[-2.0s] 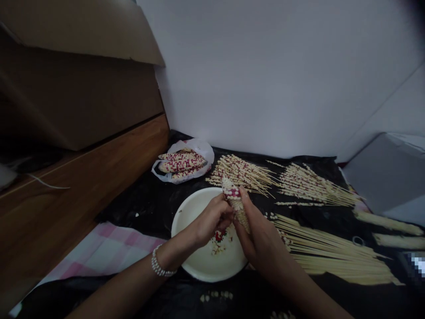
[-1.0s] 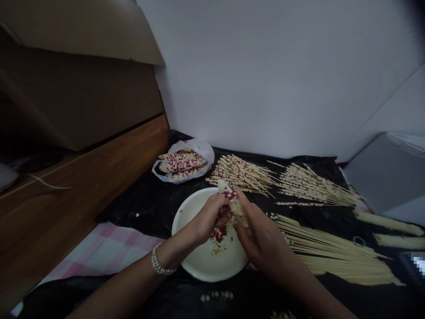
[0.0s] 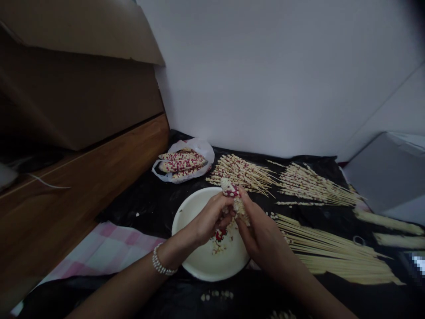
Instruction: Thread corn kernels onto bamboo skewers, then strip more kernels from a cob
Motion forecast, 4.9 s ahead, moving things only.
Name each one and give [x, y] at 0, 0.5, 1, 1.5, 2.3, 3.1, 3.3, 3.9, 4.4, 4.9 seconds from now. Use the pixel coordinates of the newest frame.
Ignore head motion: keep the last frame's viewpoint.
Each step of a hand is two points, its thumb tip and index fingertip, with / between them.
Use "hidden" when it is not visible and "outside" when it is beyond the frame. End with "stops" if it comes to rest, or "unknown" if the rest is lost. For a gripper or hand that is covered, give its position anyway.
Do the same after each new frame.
left hand: [233, 202]/[232, 210] [232, 212]/[232, 209] [231, 205]/[230, 213] [236, 207]/[235, 208] [232, 198]/[231, 210] [240, 196]/[234, 207] [239, 198]/[233, 207] [234, 204]/[233, 210] [230, 204]/[230, 211] [228, 198]/[231, 210]

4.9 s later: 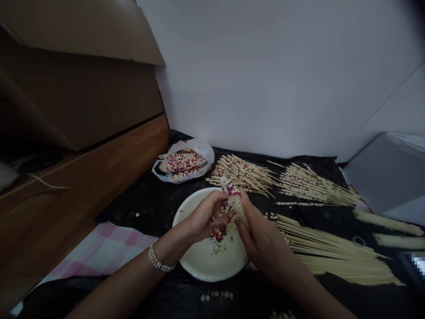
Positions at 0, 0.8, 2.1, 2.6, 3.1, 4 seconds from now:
left hand: [228, 198]/[230, 211] [226, 195]/[229, 208] [228, 196]/[229, 210] [231, 207]/[231, 208] [228, 208]/[226, 209] [226, 198]/[229, 207]

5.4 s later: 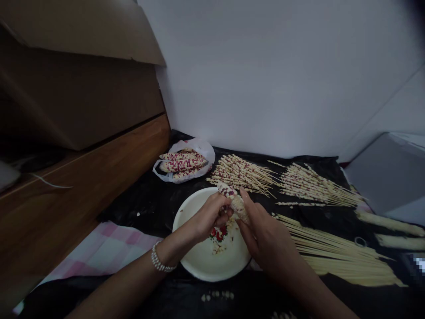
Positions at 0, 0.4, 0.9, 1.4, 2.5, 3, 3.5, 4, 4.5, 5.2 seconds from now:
left hand: [232, 202]/[229, 212] [231, 202]/[232, 206] [234, 204]/[227, 211] [229, 199]/[232, 207] [233, 207]/[231, 208] [228, 202]/[229, 209] [231, 198]/[231, 210] [229, 214]/[228, 209] [232, 206]/[228, 210] [232, 206]/[231, 212]

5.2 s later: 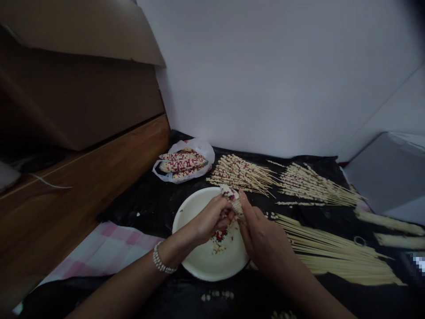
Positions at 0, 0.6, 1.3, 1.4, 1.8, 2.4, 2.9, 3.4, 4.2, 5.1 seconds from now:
partly stripped corn cob: [233, 201] [235, 200] [236, 206] stops
left hand: [232, 206]/[231, 212] [233, 201]/[238, 200] [234, 208]/[229, 207] [232, 212]/[230, 207] [233, 201]/[231, 211] [234, 204]/[231, 209] [229, 201]/[232, 206] [232, 206]/[227, 214] [232, 211]/[229, 210] [234, 214]/[232, 206]

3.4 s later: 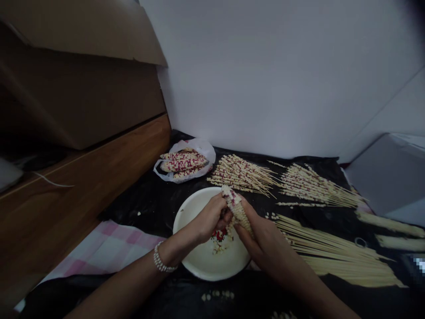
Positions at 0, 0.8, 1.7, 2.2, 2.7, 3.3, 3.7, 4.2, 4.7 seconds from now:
left hand: [232, 206]/[228, 213] [232, 211]/[230, 210] [234, 214]/[233, 206] [233, 212]/[231, 210] [234, 210]/[230, 210] [239, 199]/[235, 209] [231, 210]/[237, 206] [234, 196]/[233, 206] [233, 208]/[232, 205]

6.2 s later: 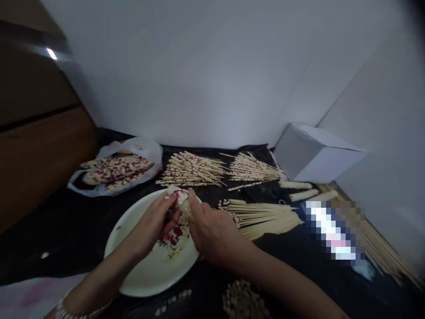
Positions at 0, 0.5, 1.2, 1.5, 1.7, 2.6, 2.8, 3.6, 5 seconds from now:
left hand: [177, 196]/[173, 209] [181, 209]/[176, 213] [163, 216]/[170, 197] [171, 208]/[173, 199] [174, 209]/[175, 207] [175, 219]/[176, 211] [175, 207]/[175, 210] [173, 214]/[173, 211] [173, 215]/[171, 213]
right hand: [195, 223]/[189, 196] [194, 225]/[188, 194] [187, 222]/[189, 189] [187, 217]/[189, 184] [188, 218]/[190, 185] [186, 223]/[184, 191] [186, 224]/[184, 192] stops

